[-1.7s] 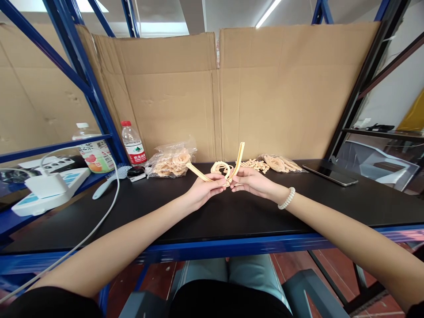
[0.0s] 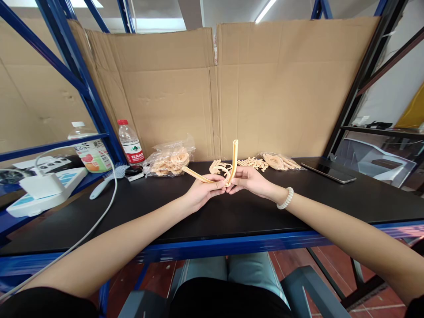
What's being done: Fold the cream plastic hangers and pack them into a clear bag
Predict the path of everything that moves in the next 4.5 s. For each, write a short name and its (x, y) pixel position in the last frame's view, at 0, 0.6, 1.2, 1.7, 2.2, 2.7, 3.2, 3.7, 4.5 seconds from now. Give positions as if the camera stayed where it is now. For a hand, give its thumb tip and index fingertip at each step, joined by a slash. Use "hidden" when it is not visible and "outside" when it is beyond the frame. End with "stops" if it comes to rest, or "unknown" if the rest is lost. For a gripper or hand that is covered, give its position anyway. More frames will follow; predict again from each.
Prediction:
cream plastic hanger with hook: (215, 181) (215, 181) (216, 179) (218, 175) (228, 170) (231, 181) stops
cream plastic hanger arm: (235, 163) (236, 163) (241, 164) (239, 178) (246, 176) (246, 184) stops
left hand: (228, 184)/(226, 182) (226, 180)/(224, 179) (225, 177)/(223, 176) (216, 171)/(216, 170) (208, 172)/(206, 168) (206, 189)/(203, 188) (206, 190)/(203, 191) (202, 188)/(202, 190) (208, 186)/(213, 184)
right hand: (228, 182)/(226, 181) (225, 182)/(225, 178) (222, 183)/(224, 179) (251, 179)/(250, 175) (259, 178)/(260, 175) (261, 186)/(262, 184) (261, 190)/(266, 187) (262, 188)/(264, 186) (258, 186)/(253, 184)

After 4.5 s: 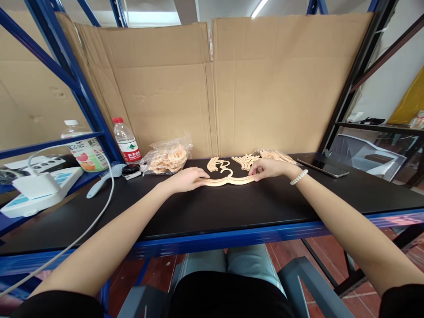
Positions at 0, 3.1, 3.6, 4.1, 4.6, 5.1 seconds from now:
right hand: (254, 182)/(250, 180) (253, 152)/(249, 158) (263, 150)/(259, 150) (266, 158)/(264, 158) (263, 164)/(261, 165) (263, 165)/(260, 165)

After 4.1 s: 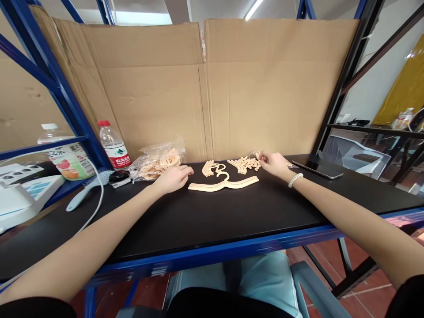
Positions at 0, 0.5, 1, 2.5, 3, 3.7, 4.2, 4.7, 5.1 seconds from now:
cream plastic hanger arm: (205, 169) (205, 169) (205, 169) (197, 176) (190, 160) (200, 154) (212, 185) (206, 191) (207, 191)
cream plastic hanger hook: hidden hidden (219, 168) (215, 157) (218, 160) (218, 152) (237, 159) (236, 172) (234, 175)
left hand: (186, 173)/(191, 175) (184, 177)/(190, 181) (187, 178)/(191, 181) (196, 176)/(198, 178) (198, 169)/(199, 169) (202, 170)/(197, 161) (231, 201)/(221, 195) (227, 195)/(218, 194) (228, 197)/(220, 195)
right hand: (263, 161)/(260, 161) (260, 167)/(258, 168) (260, 168)/(257, 169) (217, 152)/(216, 154) (221, 157)/(219, 160) (223, 154)/(219, 152) (236, 169)/(239, 170) (230, 192)/(229, 190) (231, 191)/(229, 190)

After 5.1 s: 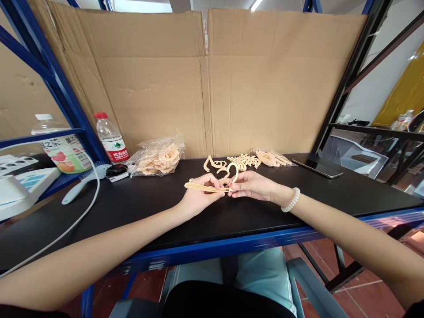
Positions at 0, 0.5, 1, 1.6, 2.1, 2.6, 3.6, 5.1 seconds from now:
cream plastic hanger arm: (205, 187) (206, 187) (205, 184) (201, 175) (201, 177) (178, 162) (189, 169) (191, 173)
cream plastic hanger hook: (233, 171) (232, 171) (235, 171) (236, 169) (224, 171) (198, 152) (210, 161) (213, 166)
left hand: (227, 193)/(219, 192) (229, 193)/(219, 193) (230, 190)/(219, 191) (226, 185)/(213, 183) (230, 190)/(217, 190) (207, 166)/(197, 168) (214, 176)/(213, 168) (219, 181)/(218, 178)
right hand: (230, 187)/(228, 187) (228, 190)/(228, 189) (227, 188)/(232, 185) (228, 180)/(229, 183) (226, 175)/(228, 177) (214, 167)/(216, 163) (219, 167)/(224, 167) unknown

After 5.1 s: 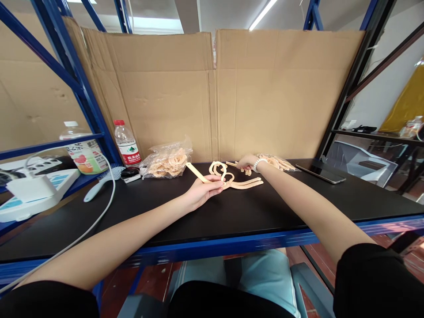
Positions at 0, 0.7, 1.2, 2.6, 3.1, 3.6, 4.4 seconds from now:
cream plastic hanger arm: (199, 175) (202, 176) (207, 177) (205, 174) (204, 167) (214, 187) (216, 191)
cream plastic hanger hook: (219, 169) (222, 174) (222, 175) (224, 171) (227, 157) (232, 173) (230, 178)
cream plastic hanger arm: hidden (234, 163) (237, 167) (236, 164) (242, 169) (245, 187) (244, 190)
left hand: (226, 184)/(224, 180) (227, 186)/(222, 183) (228, 188)/(217, 183) (230, 184)/(220, 183) (211, 168)/(210, 167) (208, 189)/(206, 185) (205, 191)/(203, 192)

